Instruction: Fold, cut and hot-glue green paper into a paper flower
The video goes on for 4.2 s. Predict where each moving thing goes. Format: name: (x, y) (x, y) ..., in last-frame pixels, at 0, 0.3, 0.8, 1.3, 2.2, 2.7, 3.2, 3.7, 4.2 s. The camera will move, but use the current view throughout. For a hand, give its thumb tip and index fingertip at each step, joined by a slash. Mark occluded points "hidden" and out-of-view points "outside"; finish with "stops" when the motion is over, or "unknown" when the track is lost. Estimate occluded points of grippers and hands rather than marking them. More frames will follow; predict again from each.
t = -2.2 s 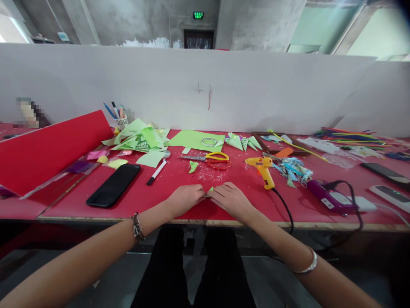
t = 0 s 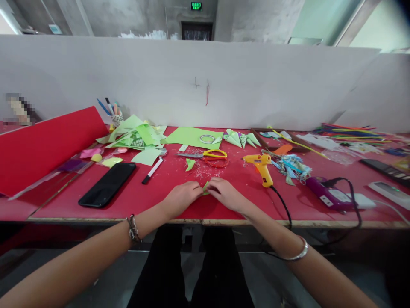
green paper petal: (206, 187) (205, 191) (205, 192) (205, 191) (200, 182) (208, 198) (198, 194) (202, 197) hidden
left hand: (199, 195)/(200, 196) (196, 195)/(197, 196) (199, 192)/(199, 194) (200, 193)/(198, 192) (198, 185)/(200, 185) (194, 194)/(193, 194) (200, 191)/(190, 204) (190, 198)/(191, 198) (199, 193)/(185, 204)
right hand: (208, 190)/(206, 194) (208, 190)/(206, 192) (207, 195)/(206, 195) (207, 192)/(207, 192) (207, 188)/(203, 186) (205, 195)/(207, 202) (206, 192)/(204, 192) (204, 202)/(207, 209) (204, 193)/(201, 192)

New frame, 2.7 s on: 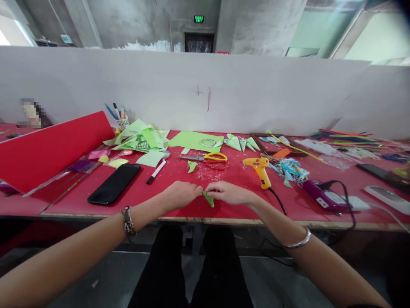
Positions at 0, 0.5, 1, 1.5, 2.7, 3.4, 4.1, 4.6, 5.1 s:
green paper petal: (209, 198) (200, 194) (203, 197) hidden hidden (200, 189) (206, 182) stops
thin wooden stick: hidden hidden hidden hidden hidden (194, 192) (200, 171) (195, 164) (190, 158)
left hand: (196, 193)/(195, 194) (202, 190)/(192, 202) (193, 198)/(193, 198) (201, 192)/(188, 202) (200, 190)/(188, 197) (198, 189)/(192, 202) (191, 176)/(189, 166) (209, 187)/(208, 167) (190, 169)/(191, 158)
right hand: (206, 194)/(209, 201) (208, 192)/(206, 193) (205, 201)/(209, 209) (205, 193)/(202, 192) (204, 187)/(200, 185) (212, 186)/(207, 184) (214, 177)/(213, 180) (215, 159)/(209, 153) (214, 172)/(201, 174)

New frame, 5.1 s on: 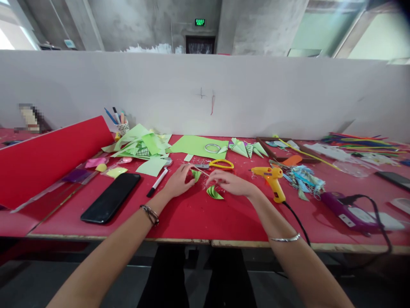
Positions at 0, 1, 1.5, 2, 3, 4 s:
green paper petal: (214, 193) (214, 193) (214, 193) (210, 197) (212, 185) (212, 185)
green paper petal: (196, 175) (196, 175) (196, 175) (196, 175) (198, 184) (199, 174)
left hand: (194, 179)/(195, 166) (102, 205)/(105, 188) (103, 212)/(105, 190) unknown
right hand: (221, 184)/(207, 186) (215, 189)/(205, 190) (216, 190)/(206, 191) (213, 201)/(204, 202) (221, 174)/(215, 177) (268, 185)/(277, 182)

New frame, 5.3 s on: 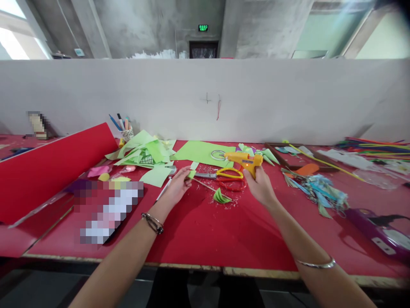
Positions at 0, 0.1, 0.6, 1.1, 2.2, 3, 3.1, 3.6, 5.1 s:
green paper petal: (221, 198) (221, 198) (221, 198) (221, 198) (221, 198) (224, 200) (223, 197) (222, 193) (179, 171)
green paper petal: (192, 174) (190, 172) (195, 173) (199, 177) (197, 176) (196, 189) stops
yellow hot glue gun: (247, 161) (246, 161) (240, 171) (231, 176) (241, 170) (251, 164) (251, 164) (252, 164) (243, 167)
left hand: (190, 171)/(190, 168) (191, 171)/(189, 167) (192, 176)/(192, 176) (195, 176)/(198, 177) (193, 179)/(194, 180) (220, 208)/(223, 201) (221, 205)/(220, 203) (223, 203)/(223, 200) (186, 173)/(187, 166)
right hand: (245, 170)/(246, 167) (243, 171)/(244, 170) (230, 182)/(236, 178) (223, 188)/(228, 186) (234, 178)/(237, 180) (239, 172)/(244, 178) (239, 172)/(243, 178) (240, 171)/(244, 178) (234, 175)/(238, 178)

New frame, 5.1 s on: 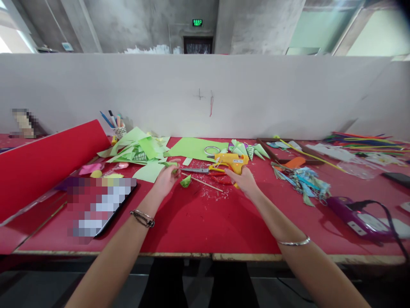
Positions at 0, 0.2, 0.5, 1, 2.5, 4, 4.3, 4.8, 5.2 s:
green paper petal: (172, 167) (172, 168) (179, 174) (190, 180) (183, 170) (190, 170) stops
yellow hot glue gun: (233, 161) (233, 161) (234, 161) (234, 161) (235, 161) (222, 169) stops
left hand: (178, 168)/(180, 162) (180, 170)/(178, 167) (186, 177)/(180, 178) (186, 171)/(181, 184) (186, 174)/(184, 173) (186, 173)/(185, 171) stops
right hand: (225, 169)/(229, 172) (224, 170)/(229, 172) (226, 170)/(229, 171) (226, 169)/(229, 171) (225, 169)/(229, 169) (222, 180)/(222, 179) stops

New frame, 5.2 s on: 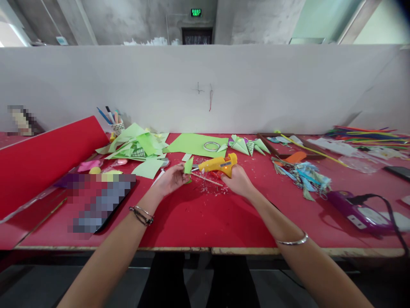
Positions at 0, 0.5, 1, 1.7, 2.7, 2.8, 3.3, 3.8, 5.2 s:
yellow hot glue gun: (220, 164) (221, 164) (219, 165) (221, 164) (224, 161) (225, 161) (226, 159) (226, 160) (230, 157)
right hand: (223, 174)/(218, 173) (217, 174)/(220, 173) (216, 176)/(218, 169) (222, 175)/(221, 171) (223, 172)/(220, 170) (224, 172)/(220, 170) (224, 171)/(223, 169) (224, 172)/(222, 170) (226, 166)/(231, 157)

